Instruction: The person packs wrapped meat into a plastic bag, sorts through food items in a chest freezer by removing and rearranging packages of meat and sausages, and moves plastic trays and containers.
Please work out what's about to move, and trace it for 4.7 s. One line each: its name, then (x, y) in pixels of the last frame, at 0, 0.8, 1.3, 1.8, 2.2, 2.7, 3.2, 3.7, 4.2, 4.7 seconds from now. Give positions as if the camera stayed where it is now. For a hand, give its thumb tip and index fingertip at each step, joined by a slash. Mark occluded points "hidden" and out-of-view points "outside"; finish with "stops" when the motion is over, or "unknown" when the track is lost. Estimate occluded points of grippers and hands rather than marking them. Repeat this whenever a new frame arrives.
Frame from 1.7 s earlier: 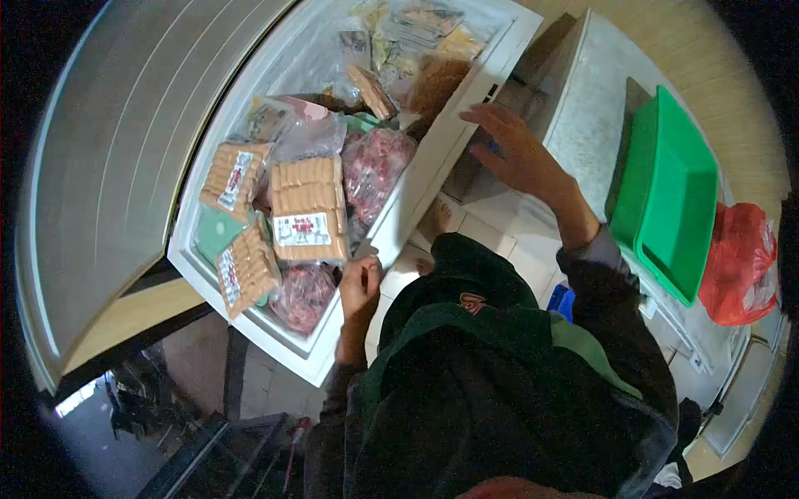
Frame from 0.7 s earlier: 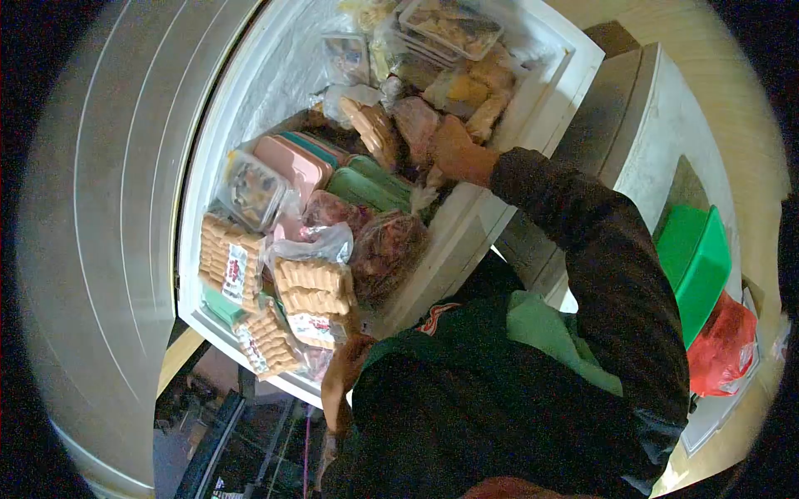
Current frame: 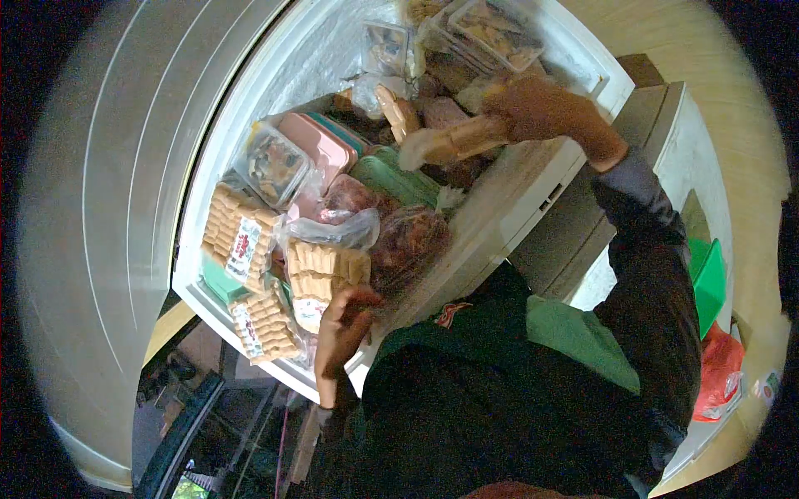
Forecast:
large vacuum pack of sausages: (459, 140) (317, 261) (312, 308) (322, 305) (321, 305) (319, 305) (356, 337) (344, 312) (318, 282) (319, 292)
labelled vacuum pack of sausages: (398, 114) (398, 114) (396, 109) (433, 95) (400, 65) (384, 94) (303, 297) (301, 321) (303, 331) (299, 338)
left hand: (372, 315)/(367, 291) (291, 294)/(292, 283) (293, 342)/(290, 324) (291, 331)/(297, 312) (293, 330)/(299, 312) (287, 335)/(296, 316) (277, 358)/(290, 332) (288, 355)/(293, 338) (287, 352)/(294, 332) (286, 360)/(287, 345)
right hand: (508, 130)/(490, 109) (356, 207)/(351, 198) (391, 131)/(404, 109) (442, 100)/(452, 88) (411, 71)/(413, 51) (418, 80)/(419, 69) (312, 284)/(298, 257) (304, 294)/(297, 271) (400, 110)/(398, 102) (408, 103)/(407, 100)

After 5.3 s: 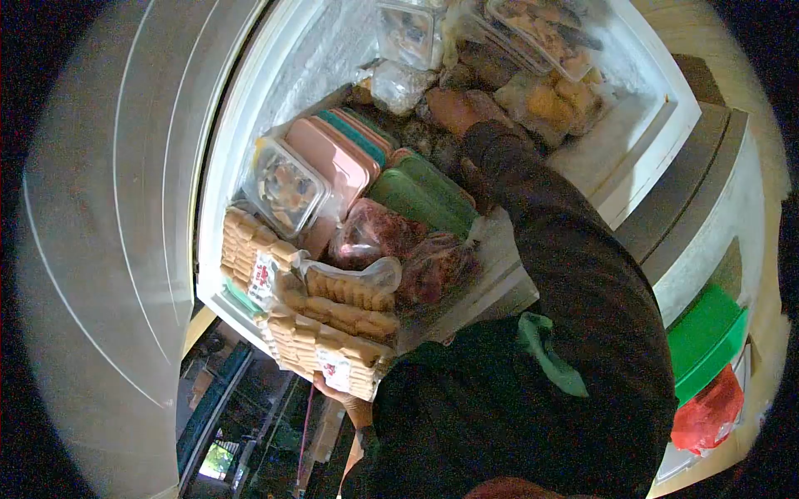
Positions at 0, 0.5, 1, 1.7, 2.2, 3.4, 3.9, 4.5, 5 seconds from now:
large vacuum pack of sausages: (343, 318) (341, 316) (340, 315) (339, 311) (378, 349) (341, 335) (342, 337) (299, 330) (381, 149)
labelled vacuum pack of sausages: (325, 354) (327, 354) (326, 354) (327, 355) (331, 367) (381, 75) (380, 97) (378, 116) hidden
left hand: (312, 380)/(315, 359) (311, 381)/(314, 359) (312, 380)/(314, 359) (314, 379)/(316, 359) (316, 380)/(315, 359) (321, 361)/(325, 340) (321, 360)/(323, 343) (270, 370)/(278, 331) (398, 292)/(383, 255)
right hand: (432, 103)/(435, 97) (457, 114)/(450, 101) (453, 111)/(446, 97) (391, 176)/(392, 169) (345, 356)/(346, 325) (416, 84)/(413, 56) (410, 92)/(412, 77) (359, 343)/(324, 297) (415, 95)/(412, 49)

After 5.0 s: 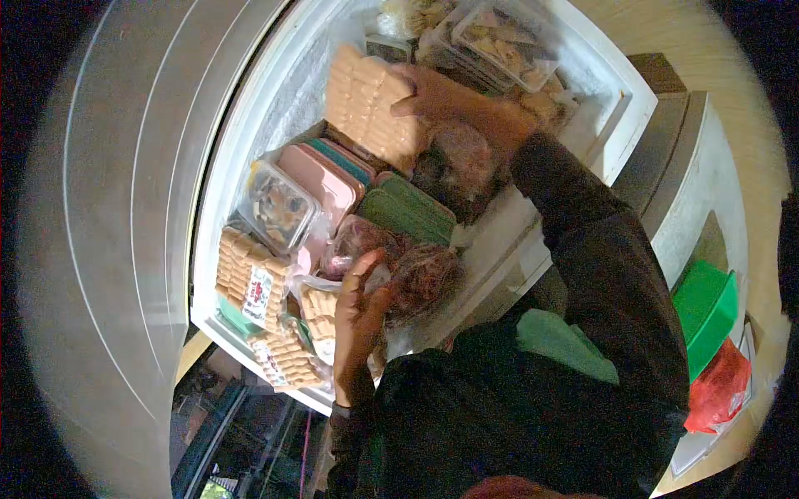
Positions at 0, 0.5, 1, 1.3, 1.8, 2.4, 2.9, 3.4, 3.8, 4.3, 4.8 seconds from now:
large vacuum pack of sausages: (372, 109) (365, 123) (367, 130) stops
small clear lidded food container: (388, 49) (388, 49) (371, 61) (388, 53) (384, 66) (351, 99) (339, 239) (392, 82) (382, 72) stops
left hand: (388, 287)/(372, 255) (351, 295)/(337, 271) (349, 303)/(340, 282) (341, 310)/(331, 290) (349, 318)/(337, 297) (344, 305)/(335, 286) (319, 308)/(305, 293) (348, 315)/(336, 296) stops
right hand: (394, 114)/(390, 76) (374, 95)/(365, 69) (375, 63)/(377, 54) (399, 45)/(412, 32) (396, 82)/(408, 67) (377, 139)/(370, 122) (375, 218)/(365, 208) (401, 100)/(420, 98) (389, 89)/(394, 86) (394, 90)/(404, 80) (388, 99)/(394, 108)

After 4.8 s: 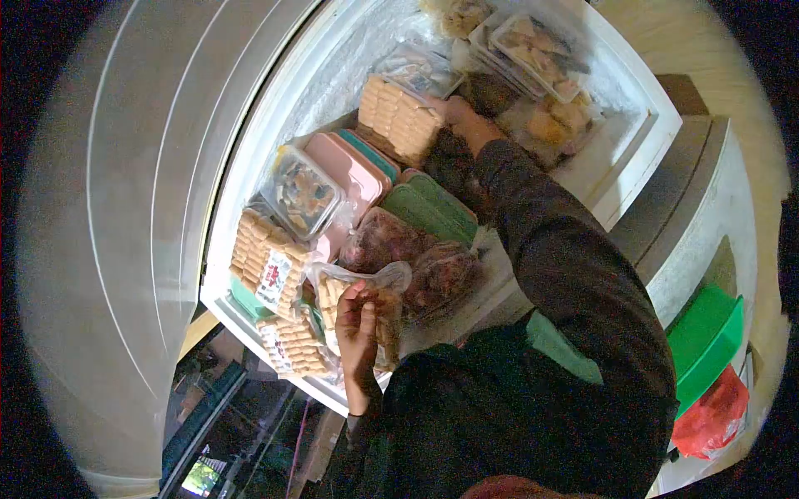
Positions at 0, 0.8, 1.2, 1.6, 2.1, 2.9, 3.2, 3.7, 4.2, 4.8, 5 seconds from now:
labelled sausage pack with loose plastic flap: (375, 319) (375, 319) (375, 319) (362, 319) (359, 339) (322, 286) (361, 139) (388, 123) (395, 124) stops
left hand: (372, 303)/(363, 283) (360, 295)/(352, 279) (325, 319)/(317, 308) (351, 338)/(318, 331) (347, 360)/(323, 331) (285, 320)/(297, 295) (312, 316)/(317, 287) (371, 312)/(365, 294) (384, 312)/(379, 294) (389, 321)/(381, 302) (385, 320)/(380, 302)
right hand: (422, 96)/(426, 105) (429, 88)/(441, 88) (360, 196)/(365, 177) (365, 324)/(370, 288) (379, 351)/(371, 343) (372, 336)/(358, 287) (391, 172)/(400, 117) (403, 137)/(410, 105) (525, 166)/(519, 155) (495, 173)/(475, 151) (492, 169)/(476, 143)

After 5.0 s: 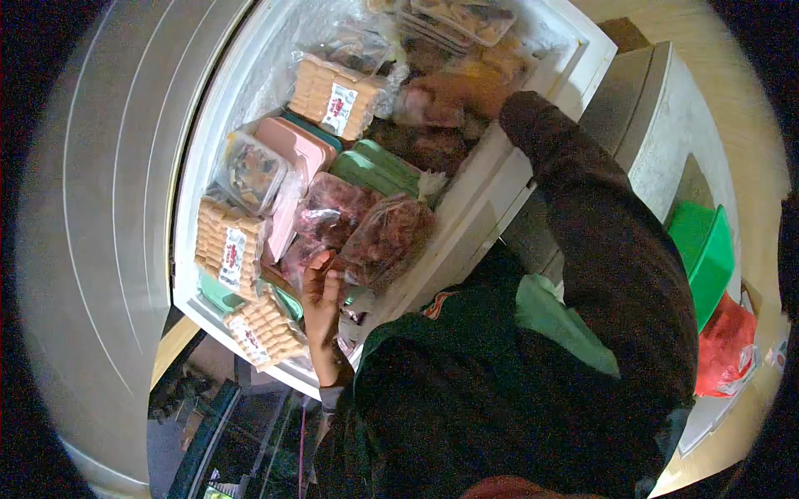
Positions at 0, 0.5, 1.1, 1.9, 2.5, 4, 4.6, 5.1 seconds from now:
plastic bag of pale pink meat: (431, 105) (425, 106) (694, 326) (682, 306) stops
plastic bag of brownish meat: (439, 147) (439, 147) hidden hidden (433, 139) (432, 169) (443, 108) (437, 142)
left hand: (333, 269)/(327, 253) (355, 292)/(345, 273) (397, 324)/(399, 304) (421, 296)/(415, 275) (420, 286)/(410, 269) (417, 306)/(413, 285) (415, 305)/(409, 283) (407, 303)/(401, 288)
right hand: (427, 117)/(410, 97) (485, 114)/(474, 109) (680, 380)/(692, 370) (486, 182)/(489, 162) (417, 148)/(417, 140) (484, 204)/(476, 173) (444, 117)/(445, 104) (427, 108)/(430, 98)

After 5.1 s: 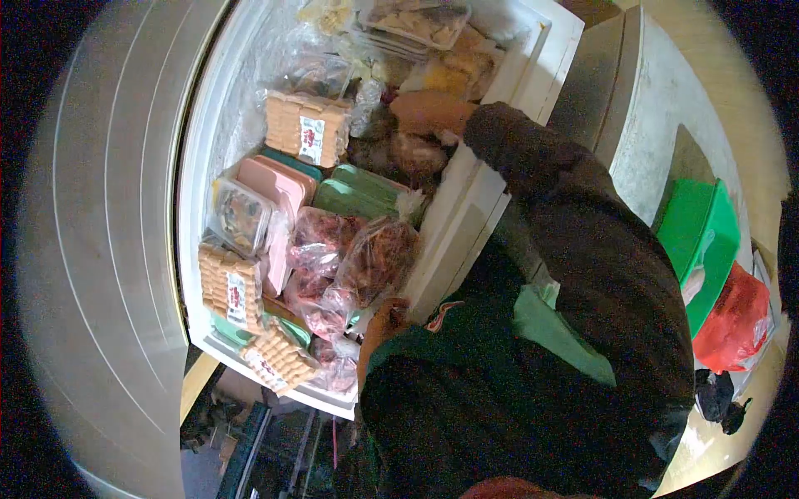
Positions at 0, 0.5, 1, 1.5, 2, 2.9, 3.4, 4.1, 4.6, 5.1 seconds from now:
clear lidded container of fish pieces: (416, 20) (407, 15) (340, 106) (336, 264) (354, 277) (335, 289) (321, 299) (328, 325) (333, 337) (303, 295)
clear lidded container of fish pieces: hidden hidden (402, 22) (402, 22) (395, 24) (371, 31) (318, 130) (305, 366) (299, 354) (307, 348)
left hand: (406, 320)/(399, 305) (405, 318)/(402, 303) (345, 280)/(337, 259) (319, 307)/(327, 285) (331, 314)/(338, 299) (316, 329)/(326, 303) (305, 337)/(311, 304) (308, 366)/(310, 336) (302, 377)/(305, 348) (316, 377)/(324, 352)
right hand: (393, 127)/(395, 115) (427, 41)/(433, 40) (403, 73)/(399, 69) (376, 90)/(381, 58) (380, 40)/(398, 33) (373, 58)/(380, 46) (370, 87)/(368, 91) (322, 338)/(301, 306) (298, 330)/(278, 303) (392, 50)/(400, 42)

